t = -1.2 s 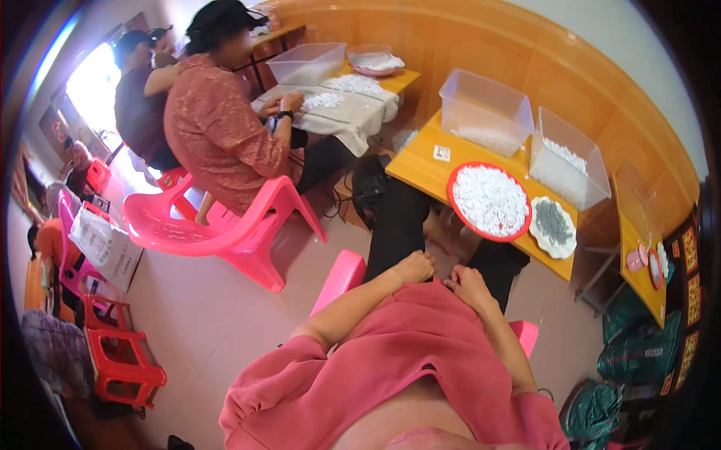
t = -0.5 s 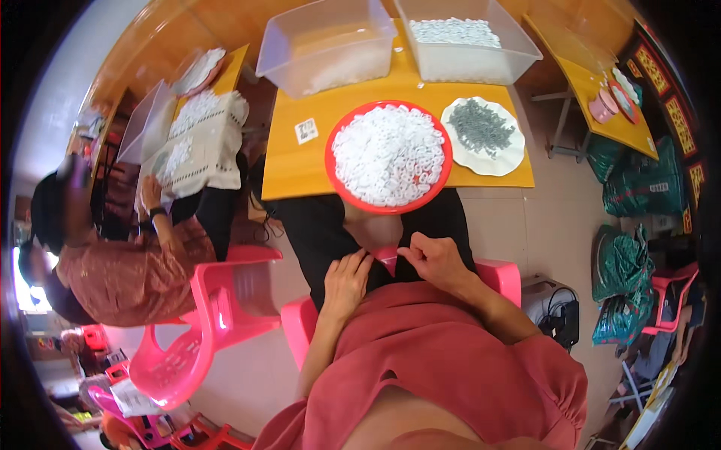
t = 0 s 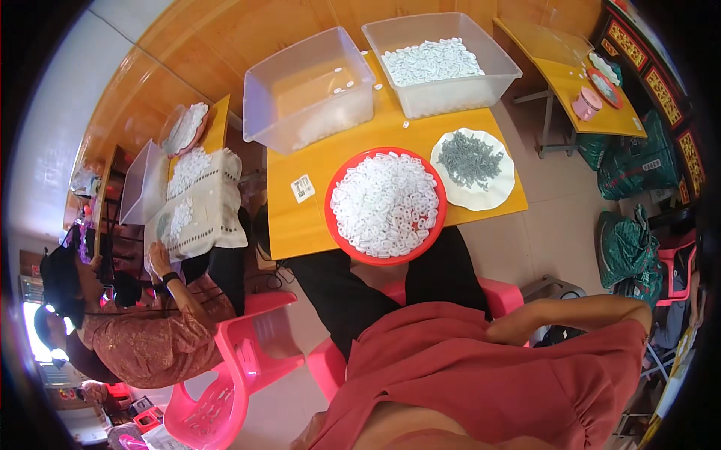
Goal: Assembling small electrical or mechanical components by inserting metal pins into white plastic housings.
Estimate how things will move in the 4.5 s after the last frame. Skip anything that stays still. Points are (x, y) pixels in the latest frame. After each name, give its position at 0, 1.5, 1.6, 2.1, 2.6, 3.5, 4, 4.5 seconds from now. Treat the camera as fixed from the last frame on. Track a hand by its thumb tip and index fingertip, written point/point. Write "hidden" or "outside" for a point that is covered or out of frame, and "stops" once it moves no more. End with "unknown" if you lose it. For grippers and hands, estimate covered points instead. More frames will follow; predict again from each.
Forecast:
left hand: (346, 403)/(345, 399) (354, 400)/(365, 393) (352, 398)/(362, 391) (371, 357)/(378, 355) (351, 340)/(364, 348) (321, 371)/(331, 392) (383, 333)/(384, 334) (401, 339)/(406, 341)
right hand: (498, 351)/(493, 344) (497, 315)/(499, 310) (493, 320)/(494, 315) (480, 336)/(481, 331) (488, 329)/(489, 326) (482, 329)/(488, 322) (427, 312)/(424, 298) (383, 319)/(405, 325)

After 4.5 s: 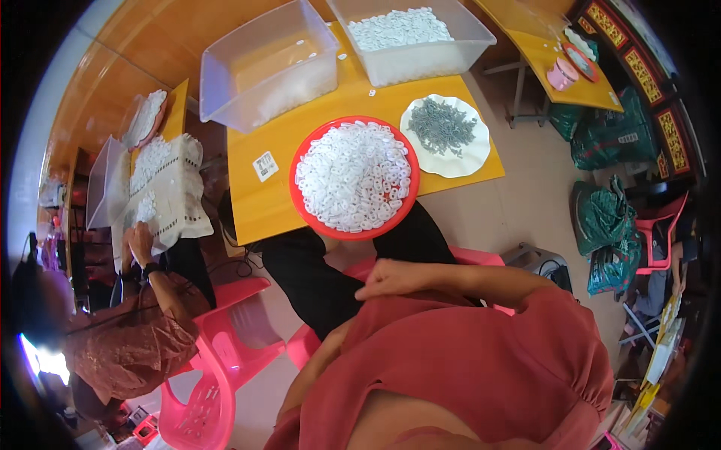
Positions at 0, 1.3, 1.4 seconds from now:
left hand: (383, 318)/(388, 319) (368, 348)/(375, 346) (369, 348)/(376, 347)
right hand: (362, 298)/(385, 303) (385, 342)/(378, 344) (384, 342)/(379, 344)

